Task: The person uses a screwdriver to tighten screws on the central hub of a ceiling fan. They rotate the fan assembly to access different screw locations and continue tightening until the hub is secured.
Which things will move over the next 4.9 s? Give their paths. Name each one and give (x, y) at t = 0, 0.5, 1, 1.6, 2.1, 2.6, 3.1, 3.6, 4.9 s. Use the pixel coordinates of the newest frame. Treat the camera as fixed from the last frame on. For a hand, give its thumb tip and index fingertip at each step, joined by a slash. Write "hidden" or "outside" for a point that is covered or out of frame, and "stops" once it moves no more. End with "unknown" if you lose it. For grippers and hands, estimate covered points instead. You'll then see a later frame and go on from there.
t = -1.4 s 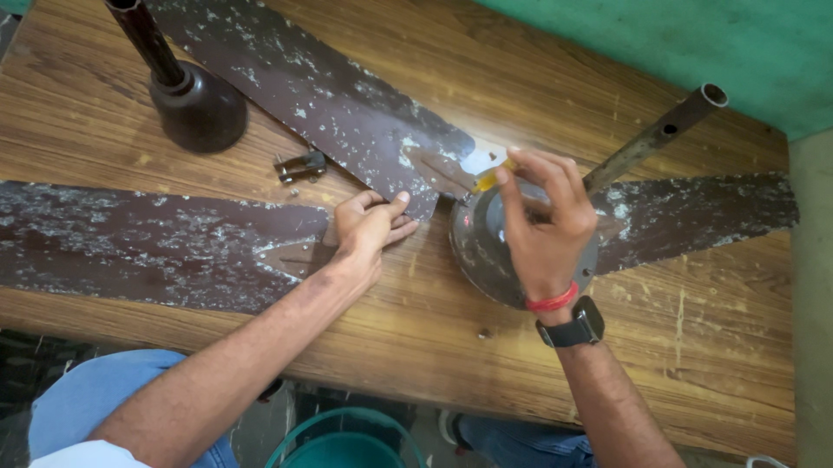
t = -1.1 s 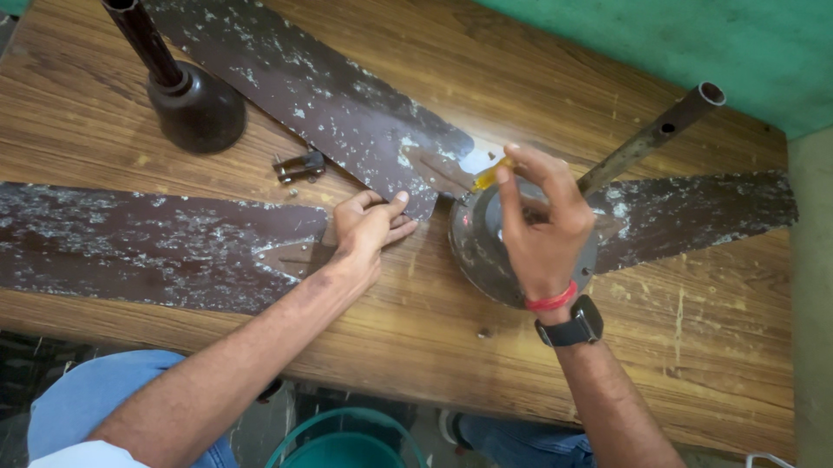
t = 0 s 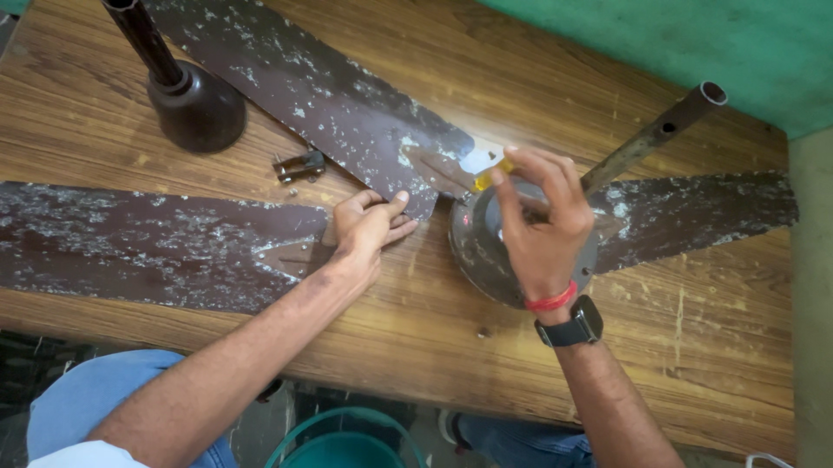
right hand: (498, 172)/(509, 151) (498, 170)/(511, 146) (497, 171)/(510, 145) (499, 172)/(514, 144) (500, 170)/(516, 145) (512, 170)/(519, 141) stops

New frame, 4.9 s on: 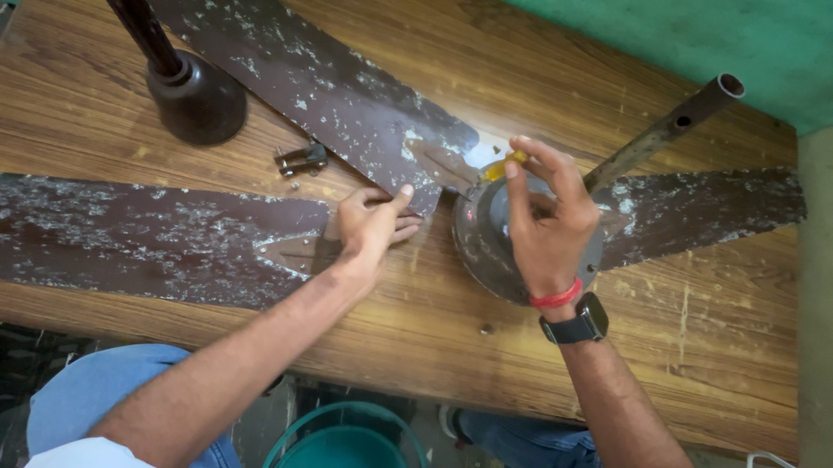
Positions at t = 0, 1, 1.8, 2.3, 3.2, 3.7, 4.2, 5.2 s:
yellow-handled screwdriver: (498, 169) (497, 171) (507, 217) (507, 217) (516, 208) (500, 170) (490, 169) (491, 166)
left hand: (407, 191)/(398, 196) (465, 191)/(475, 187) (416, 298)/(441, 288) (432, 298)/(441, 284) (457, 265)/(462, 230) (449, 265)/(465, 239) (456, 268)/(471, 247) (459, 275)/(471, 246)
right hand: (512, 165)/(522, 139) (507, 167)/(518, 142) (520, 203)/(530, 180) (527, 208)/(534, 190) (537, 206)/(559, 179) (512, 161)/(525, 143) (501, 159)/(507, 147) (500, 160)/(512, 136)

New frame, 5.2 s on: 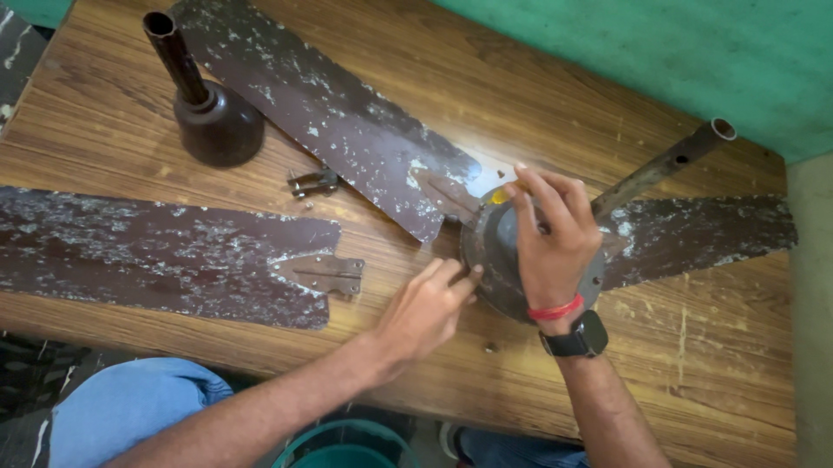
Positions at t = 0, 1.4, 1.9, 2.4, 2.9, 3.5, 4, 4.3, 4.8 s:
left hand: (468, 297)/(481, 269) (416, 246)/(418, 239) stops

